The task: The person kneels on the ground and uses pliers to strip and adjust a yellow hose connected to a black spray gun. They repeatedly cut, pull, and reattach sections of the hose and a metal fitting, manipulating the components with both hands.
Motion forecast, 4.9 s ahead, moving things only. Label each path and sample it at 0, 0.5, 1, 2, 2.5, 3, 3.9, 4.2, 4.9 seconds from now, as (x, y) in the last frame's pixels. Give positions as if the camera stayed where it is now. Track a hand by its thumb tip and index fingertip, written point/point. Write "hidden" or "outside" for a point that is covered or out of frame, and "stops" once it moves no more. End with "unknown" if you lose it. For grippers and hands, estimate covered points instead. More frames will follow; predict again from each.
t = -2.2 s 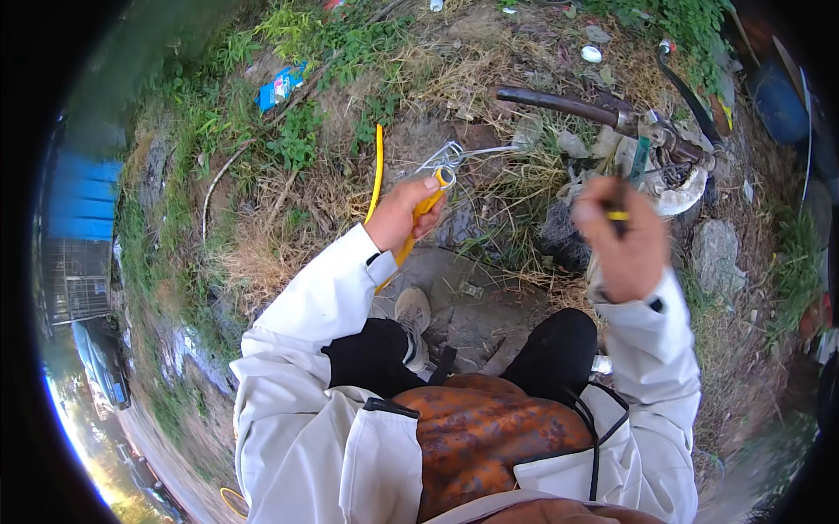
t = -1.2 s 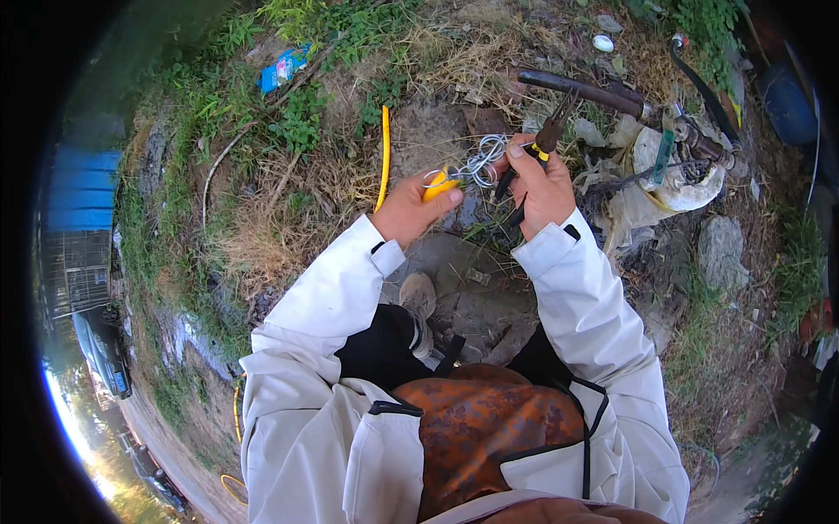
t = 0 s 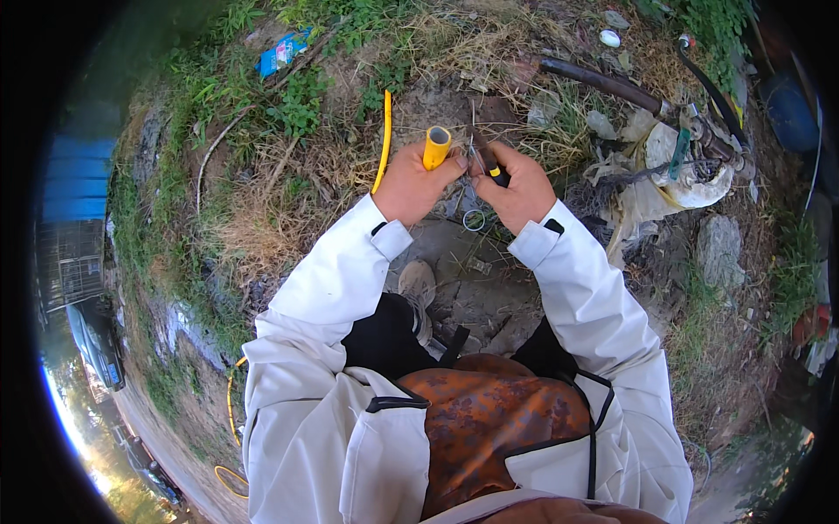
yellow hose: (435, 151) (410, 146) (428, 143) (431, 135) (459, 156) (465, 162) (466, 184) (475, 177) (466, 125)
pliers with black and yellow handles: (490, 164) (531, 174) (546, 149) (532, 159) (531, 149) (515, 149) (507, 162) (509, 159) (616, 149)
looped metal wire clamp: (471, 186) (458, 158) (468, 167) (484, 181) (497, 185) (490, 188) (493, 213) (487, 209) (489, 157)
left hand: (465, 158)/(463, 161) (443, 148)/(442, 154) (459, 141)/(448, 155) (449, 137)/(456, 143) (461, 167)/(459, 151) (459, 154)/(475, 153) (469, 171)/(465, 169) (469, 168)/(468, 166) (467, 139)/(469, 114)
right hand: (477, 179)/(478, 168) (498, 192)/(493, 178) (501, 159)/(494, 151) (502, 165)/(499, 161) (504, 164)/(504, 163) (496, 169)/(497, 159) (491, 188)/(489, 183) (487, 184)/(490, 178) (603, 146)/(600, 131)

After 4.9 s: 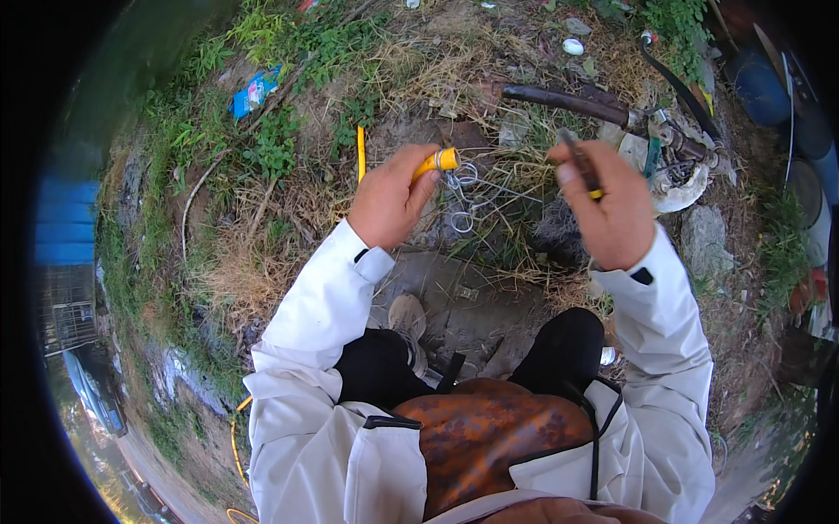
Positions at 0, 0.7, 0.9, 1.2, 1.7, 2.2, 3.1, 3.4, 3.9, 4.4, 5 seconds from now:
yellow hose: (434, 162) (472, 88) (476, 92) (482, 95) (480, 95) (486, 97) (487, 92) (488, 96) (501, 97) (488, 93) (476, 99)
pliers with black and yellow handles: (585, 170) (600, 106) (603, 108) (605, 114) (605, 113) (608, 114) (599, 115) (590, 119) stops
looped metal wire clamp: (460, 193) (486, 121) (484, 123) (491, 118) (493, 127) (502, 127) (501, 123) (501, 130) (506, 126) (505, 123) (509, 129)
left hand: (436, 177)/(435, 151) (469, 100)/(474, 78) (466, 103)/(477, 81) (470, 104)/(484, 81) (479, 108)/(489, 86) (476, 111)/(493, 84) (485, 107)/(507, 80) (487, 114)/(492, 90) (499, 111)/(502, 87) (496, 117)/(505, 91) (476, 108)/(464, 96)
right hand: (570, 170)/(567, 154) (606, 128)/(610, 101) (606, 130)/(610, 101) (611, 133)/(610, 101) (612, 133)/(611, 101) (612, 134)/(614, 106) (607, 133)/(604, 99) (601, 139)/(595, 101) (603, 141)/(595, 99) stops

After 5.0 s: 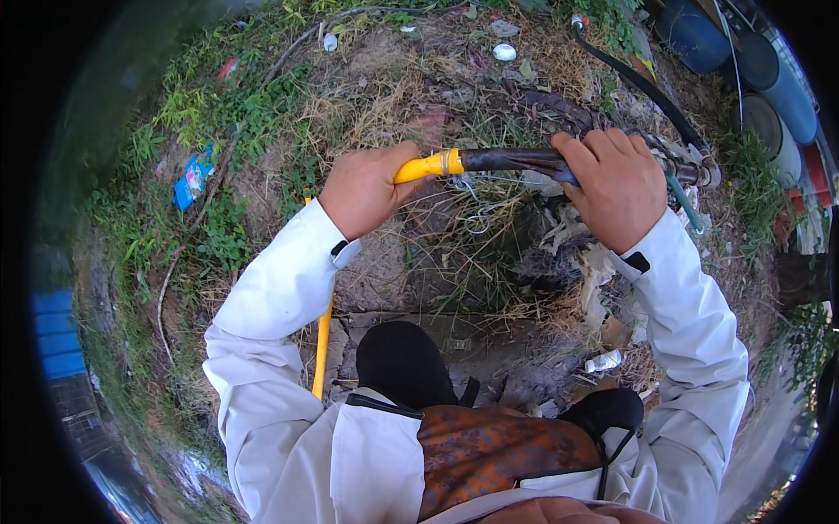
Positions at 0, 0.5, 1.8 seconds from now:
looped metal wire clamp: (468, 195) (456, 187) (448, 185)
left hand: (425, 179)/(407, 168) (430, 174)/(420, 145) (447, 188)/(444, 160)

